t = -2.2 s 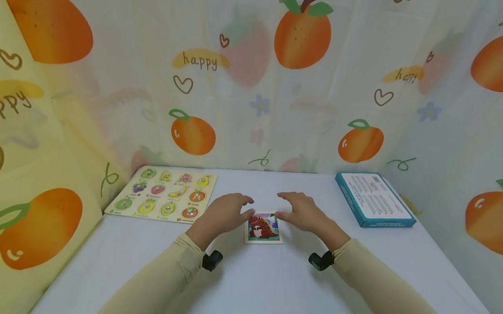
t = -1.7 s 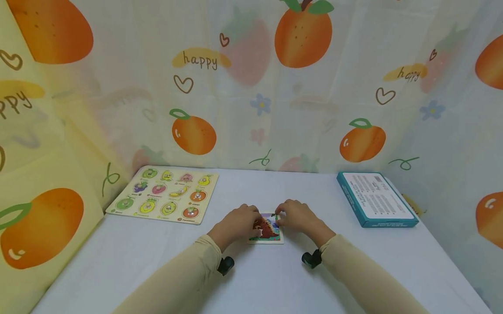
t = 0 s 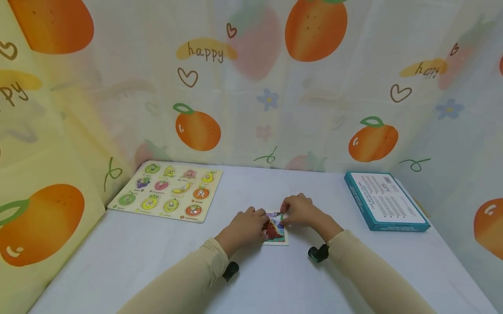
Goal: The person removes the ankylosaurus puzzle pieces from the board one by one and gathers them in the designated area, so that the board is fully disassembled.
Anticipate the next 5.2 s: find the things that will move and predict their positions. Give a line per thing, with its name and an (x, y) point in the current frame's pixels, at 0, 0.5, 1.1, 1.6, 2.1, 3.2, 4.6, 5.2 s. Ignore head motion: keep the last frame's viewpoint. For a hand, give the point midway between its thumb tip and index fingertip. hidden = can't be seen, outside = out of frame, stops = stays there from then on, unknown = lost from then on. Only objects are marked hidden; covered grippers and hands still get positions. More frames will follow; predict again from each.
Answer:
white, purple and green corner puzzle piece: (280, 218) (276, 218) (336, 221) (334, 221) (334, 226) stops
lilac and brown edge puzzle piece: (270, 217) (270, 217) (270, 217) (270, 217) (270, 217) (269, 218) (313, 225) (316, 224)
left hand: (263, 229) (263, 229) (263, 227) (263, 227) (262, 229) (262, 229) (257, 226) (252, 227)
right hand: (277, 218) (275, 217) (331, 221) (322, 221) (268, 218) (270, 217) (308, 221) (256, 215)

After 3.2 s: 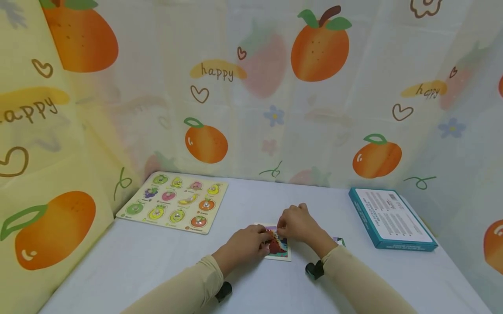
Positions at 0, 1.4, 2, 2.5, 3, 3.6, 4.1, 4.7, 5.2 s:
lilac and brown edge puzzle piece: (273, 232) (317, 240) stops
pink and brown corner puzzle piece: hidden (263, 230) (263, 230) (263, 231) (264, 229) (300, 238) hidden hidden hidden
left hand: (266, 243) (261, 239) (256, 240) (256, 241) (256, 241) (256, 241) (253, 240) (259, 241) (259, 242)
right hand: (274, 231) (312, 237) (260, 229) (260, 228) (266, 226) (296, 236) (283, 237) (273, 241) (274, 240)

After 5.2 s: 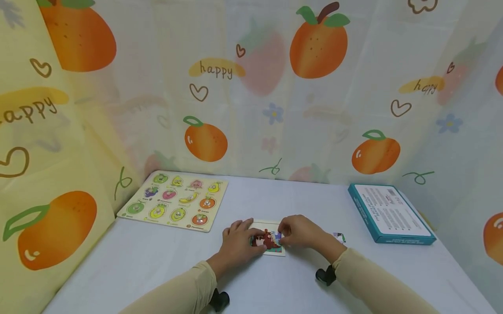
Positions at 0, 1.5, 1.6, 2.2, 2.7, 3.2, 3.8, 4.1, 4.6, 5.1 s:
blue and yellow edge puzzle piece: (277, 236) (331, 248) (339, 252) (347, 257) stops
brown center puzzle piece: (267, 236) (267, 236) (267, 236) (267, 236) (267, 236) (267, 236) (264, 235) (266, 233) (315, 244) (327, 259)
right hand: (275, 237) (329, 247) (336, 251) (330, 249) (273, 237) (264, 234) (264, 233) (266, 230) (311, 243) (324, 255)

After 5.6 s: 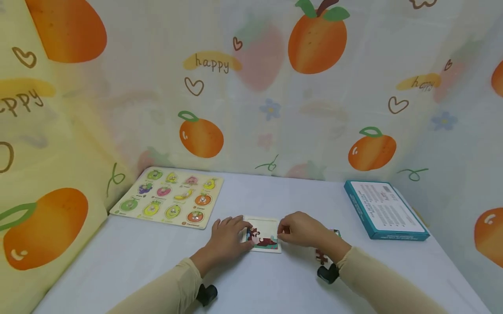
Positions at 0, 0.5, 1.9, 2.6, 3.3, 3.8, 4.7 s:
blue and brown edge puzzle piece: (253, 233) (252, 232) (297, 251) hidden hidden hidden (298, 251)
teal and brown corner puzzle piece: (272, 244) (272, 244) (272, 244) (272, 244) (274, 243) (287, 245) (347, 277)
left hand: (248, 235) (243, 237) (243, 238) (243, 237) (259, 243) stops
right hand: (275, 236) (253, 234) (298, 251) (269, 246) (270, 244) (286, 248) (336, 276)

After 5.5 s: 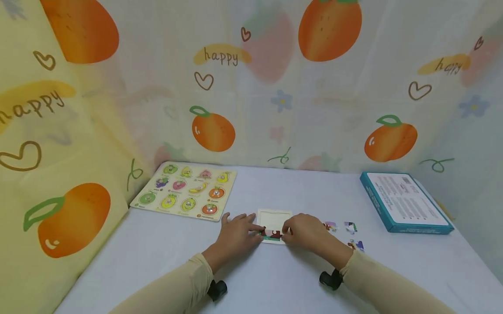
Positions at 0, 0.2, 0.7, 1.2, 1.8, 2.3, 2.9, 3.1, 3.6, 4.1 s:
brown, pink and green edge puzzle piece: (273, 235) (274, 235) (274, 234) (274, 235) (329, 266) (337, 276) (335, 280) (335, 281) hidden hidden
green and pink corner puzzle piece: (265, 235) (265, 235) (265, 235) (265, 235) (265, 235) (265, 235) (265, 235) (265, 235) (265, 234) (287, 239)
right hand: (279, 234) (277, 237) (277, 234) (277, 236) (330, 268) (338, 278) (275, 231) (264, 230) (262, 232) (285, 238)

